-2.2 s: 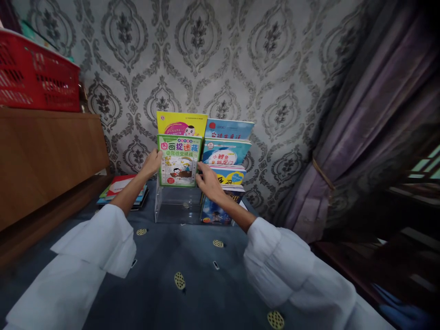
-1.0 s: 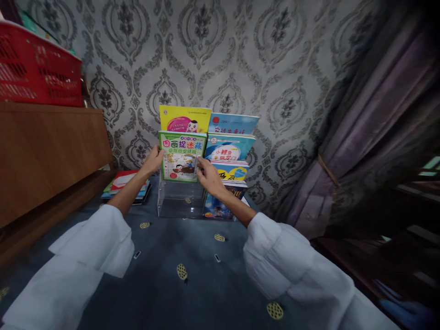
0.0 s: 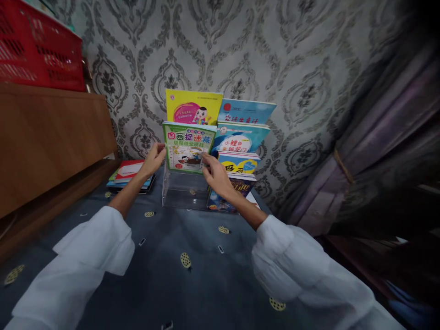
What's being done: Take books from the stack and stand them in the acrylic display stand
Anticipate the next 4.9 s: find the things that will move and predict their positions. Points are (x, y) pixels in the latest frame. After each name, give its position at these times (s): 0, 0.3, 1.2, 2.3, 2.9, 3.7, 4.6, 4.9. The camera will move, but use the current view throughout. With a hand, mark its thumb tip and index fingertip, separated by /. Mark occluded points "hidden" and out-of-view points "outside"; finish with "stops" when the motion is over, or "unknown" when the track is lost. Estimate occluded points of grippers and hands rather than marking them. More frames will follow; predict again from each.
red picture puzzle book: (131, 171) (131, 171) (136, 173) (131, 223) (167, 255) (179, 257) stops
right hand: (203, 169)/(197, 155) (196, 208)/(187, 199) (192, 236)/(185, 229) (191, 235)/(184, 230) (188, 239)/(180, 233) (184, 246)/(177, 233) (199, 234)/(194, 220) (201, 233)/(196, 221)

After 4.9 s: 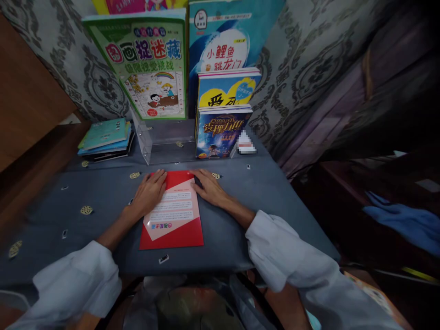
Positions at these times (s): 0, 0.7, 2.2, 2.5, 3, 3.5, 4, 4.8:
red picture puzzle book: (173, 207) (173, 207) (173, 207) (173, 207) (173, 207) (173, 207) (173, 207) (167, 223)
left hand: (164, 183)/(168, 173) (186, 183)/(192, 174) (180, 215)/(190, 196) (163, 177)/(170, 168) (156, 172)/(166, 166) (161, 178)/(169, 169) (174, 200)/(177, 182) (137, 189)/(168, 200)
right hand: (192, 183)/(186, 173) (198, 178)/(191, 164) (193, 184)/(187, 176) (189, 184)/(184, 179) (146, 224)/(139, 218) (166, 267)/(151, 242) (193, 275)/(180, 231) (197, 223)/(189, 218)

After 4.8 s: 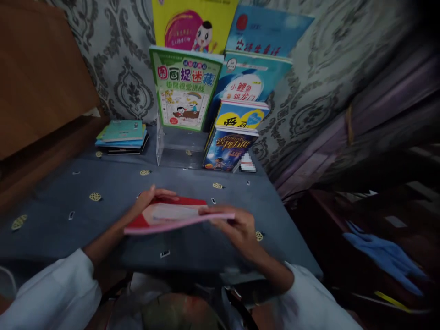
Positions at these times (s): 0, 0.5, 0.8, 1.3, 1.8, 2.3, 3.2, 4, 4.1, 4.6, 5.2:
red picture puzzle book: (176, 215) (185, 182) (187, 186) (185, 196) stops
left hand: (154, 181)/(177, 197) (160, 166)/(174, 166) (173, 178)/(176, 179) (164, 184)/(161, 177) (172, 181)/(174, 173) (192, 181)/(195, 174) (201, 188)/(206, 182) (202, 242)/(216, 235) (198, 226)/(209, 221) (170, 165)/(174, 162) (170, 167)/(174, 165)
right hand: (209, 216)/(200, 212) (202, 176)/(196, 176) (202, 177)/(200, 185) (203, 190)/(200, 184) (201, 191)/(197, 187) (202, 190)/(197, 187) (211, 182)/(206, 174) (206, 183)/(200, 179) (203, 186)/(198, 181) (176, 179)/(174, 172) (152, 239)/(147, 218)

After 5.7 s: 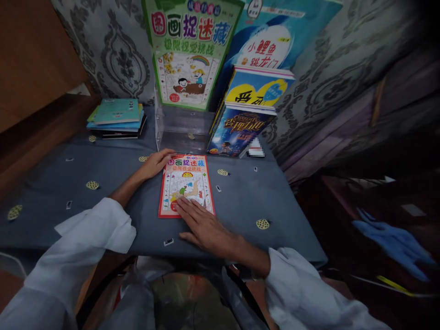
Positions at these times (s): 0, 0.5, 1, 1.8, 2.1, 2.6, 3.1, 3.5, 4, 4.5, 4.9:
left hand: (172, 155)/(176, 153) (174, 163)/(179, 156) (174, 163)/(178, 155) (173, 163)/(177, 159) (171, 161)/(172, 157) (167, 155)/(168, 153) (167, 151)/(178, 157) (164, 149)/(181, 158) (163, 154)/(162, 148) (192, 177)/(190, 163) (203, 180)/(206, 167)
right hand: (178, 236)/(172, 205) (192, 180)/(189, 166) (196, 168)/(198, 157) (204, 166)/(197, 159) (198, 177)/(198, 166) (198, 180)/(198, 166) (208, 166)/(204, 165) (206, 167)/(201, 166) (211, 166)/(212, 161) stops

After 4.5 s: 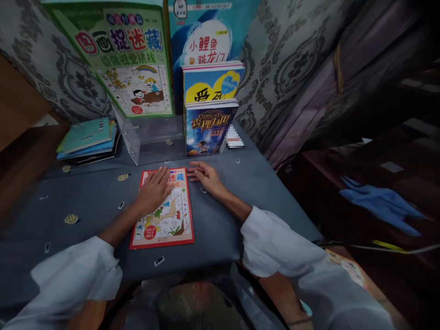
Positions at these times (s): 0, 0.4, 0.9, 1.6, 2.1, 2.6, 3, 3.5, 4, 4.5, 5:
red picture puzzle book: (164, 206) (164, 206) (164, 206) (164, 206) (164, 206) (164, 206) (164, 206) (164, 206) (164, 206) (142, 200) (144, 198)
left hand: (174, 186)/(171, 172) (185, 187)/(187, 172) (184, 190)/(189, 180) (194, 238)/(203, 217) (195, 235)/(202, 218) (195, 235)/(202, 214) (173, 210)/(178, 189) (156, 189)/(157, 173) (155, 187)/(158, 174) (175, 194)/(175, 179) (170, 192)/(174, 181)
right hand: (191, 173)/(189, 165) (191, 172)/(190, 164) (191, 171)/(191, 164) (188, 174)/(185, 168) (136, 203)/(130, 188) (171, 181)/(171, 166) (175, 183)/(173, 169) (170, 205)/(168, 185) (174, 228)/(162, 213) (129, 271)/(117, 269) (166, 169)/(158, 165)

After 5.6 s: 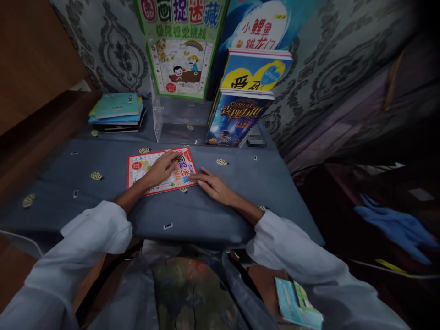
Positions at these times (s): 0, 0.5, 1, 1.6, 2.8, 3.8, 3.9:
red picture puzzle book: (161, 171) (161, 171) (161, 171) (161, 171) (178, 189) (185, 187) (186, 186)
left hand: (177, 161)/(183, 157) (180, 168)/(180, 156) (148, 174)/(144, 160) (184, 216)/(186, 181) (166, 171)/(161, 172) unknown
right hand: (196, 181)/(184, 178) (197, 191)/(185, 185) (197, 191)/(186, 185) (197, 192)/(185, 185) (166, 188)/(169, 169) (194, 184)/(196, 168) (195, 179)/(195, 165)

